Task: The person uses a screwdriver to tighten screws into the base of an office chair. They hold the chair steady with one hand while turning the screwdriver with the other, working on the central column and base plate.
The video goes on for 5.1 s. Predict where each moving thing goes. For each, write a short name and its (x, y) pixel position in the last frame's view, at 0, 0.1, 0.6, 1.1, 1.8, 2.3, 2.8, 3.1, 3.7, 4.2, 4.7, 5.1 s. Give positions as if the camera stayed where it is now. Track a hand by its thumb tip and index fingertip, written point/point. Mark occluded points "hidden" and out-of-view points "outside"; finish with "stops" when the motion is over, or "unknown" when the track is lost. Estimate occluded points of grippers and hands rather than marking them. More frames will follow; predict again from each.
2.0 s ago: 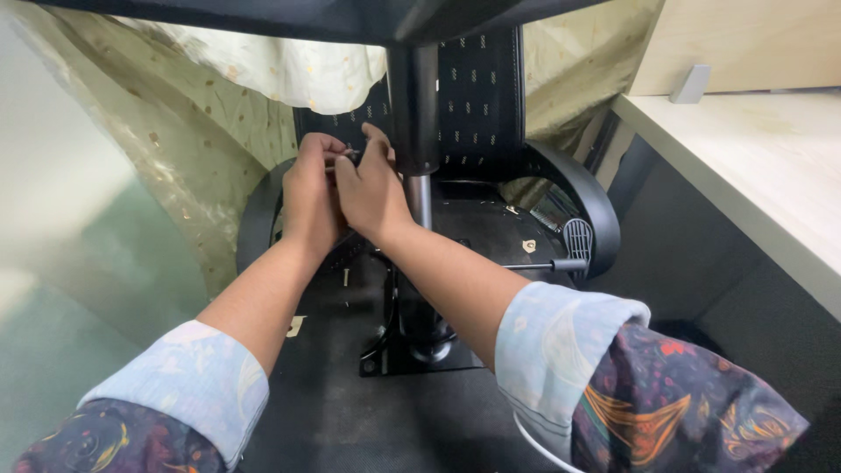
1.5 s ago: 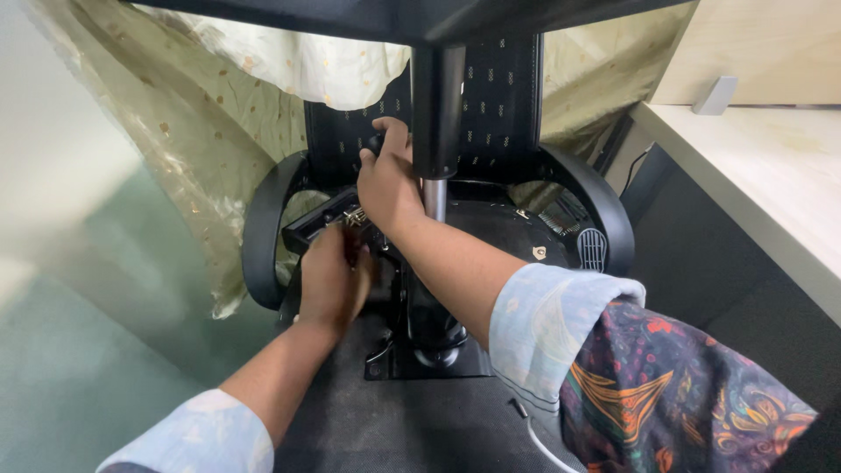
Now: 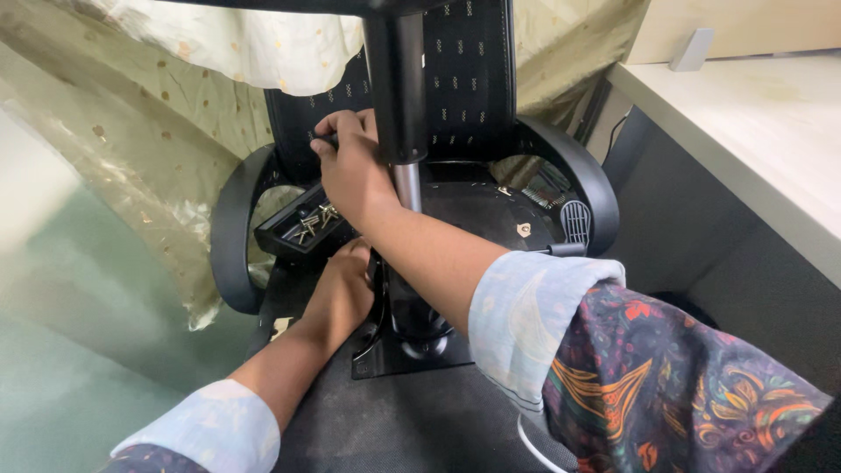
black-handled screwdriver: (328, 139) (327, 139) (329, 138) (328, 137) (331, 129) (332, 127) (331, 126) (330, 137) (328, 132) (329, 138) (341, 126) (342, 125)
left hand: (357, 269)/(374, 243) (367, 266)/(379, 251) (376, 258)/(375, 230) (377, 264)/(378, 233) (381, 266)/(377, 234) (378, 268)/(378, 235) (378, 267)/(376, 234) (378, 268)/(376, 234) (378, 268)/(374, 234) (375, 267)/(378, 233) (370, 266)/(373, 249) (370, 287)/(372, 266)
right hand: (321, 145)/(326, 133) (323, 144)/(321, 128) (319, 143)/(323, 131) (316, 145)/(324, 128) (330, 128)/(325, 109) (326, 127)/(326, 110) (330, 128)/(326, 109) (318, 143)/(328, 124) (324, 136)/(322, 118) (318, 144)/(323, 127) (329, 133)/(335, 119) (335, 124)/(335, 106)

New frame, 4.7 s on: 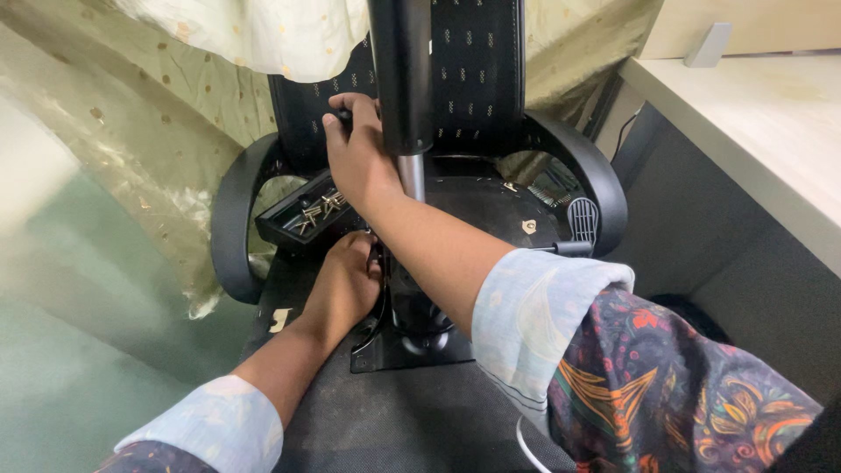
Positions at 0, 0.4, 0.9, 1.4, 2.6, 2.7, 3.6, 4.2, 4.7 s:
left hand: (370, 261)/(374, 244) (370, 282)/(373, 261) stops

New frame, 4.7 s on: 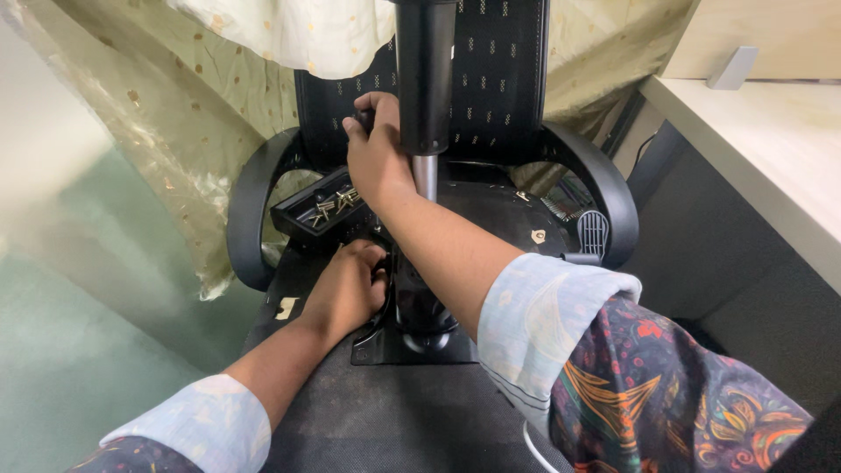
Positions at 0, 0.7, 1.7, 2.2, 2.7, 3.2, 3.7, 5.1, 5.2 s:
right hand: (351, 127)/(362, 109) (361, 111)/(356, 97) (358, 117)/(359, 95) (346, 118)/(356, 102) (341, 120)/(357, 104) (338, 116)/(356, 96) (340, 117)/(355, 95) (353, 116)/(344, 96) (350, 116)/(345, 95)

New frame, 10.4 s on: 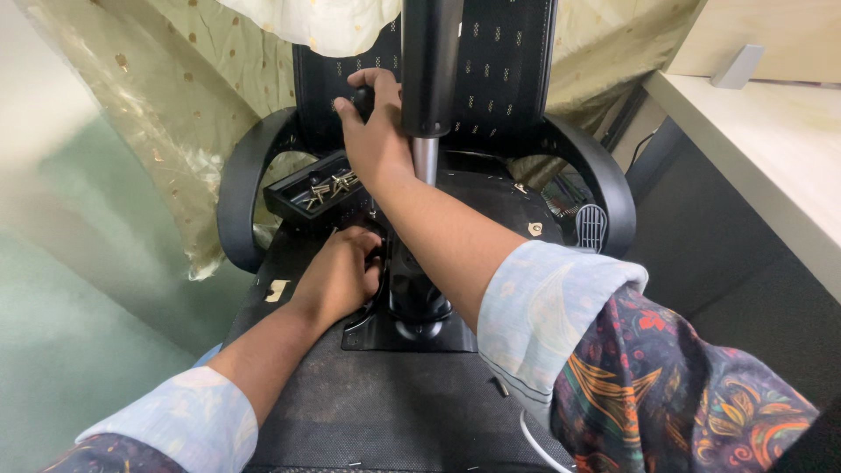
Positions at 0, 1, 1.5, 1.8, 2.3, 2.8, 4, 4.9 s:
right hand: (342, 108)/(357, 85) (343, 100)/(355, 82) (343, 105)/(360, 84) (357, 97)/(356, 68) (356, 90)/(357, 69) (351, 96)/(355, 74) (352, 97)/(355, 74) (359, 102)/(354, 79)

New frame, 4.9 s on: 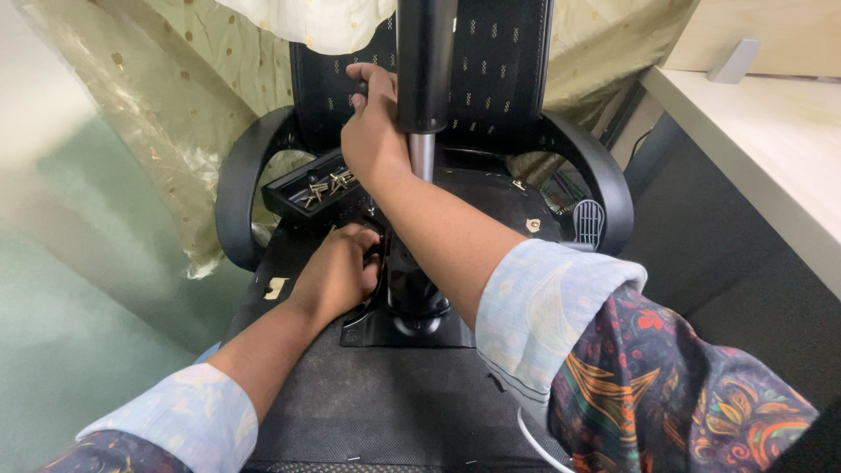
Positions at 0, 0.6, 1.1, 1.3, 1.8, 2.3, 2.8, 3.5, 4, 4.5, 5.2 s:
right hand: (359, 99)/(353, 76) (365, 110)/(351, 72) (344, 101)/(346, 78) (362, 98)/(365, 59) (355, 95)/(361, 66) (345, 99)/(346, 77) (346, 99)/(348, 79) (351, 92)/(344, 75) (347, 86)/(349, 81) (354, 82)/(344, 72) (343, 102)/(343, 78)

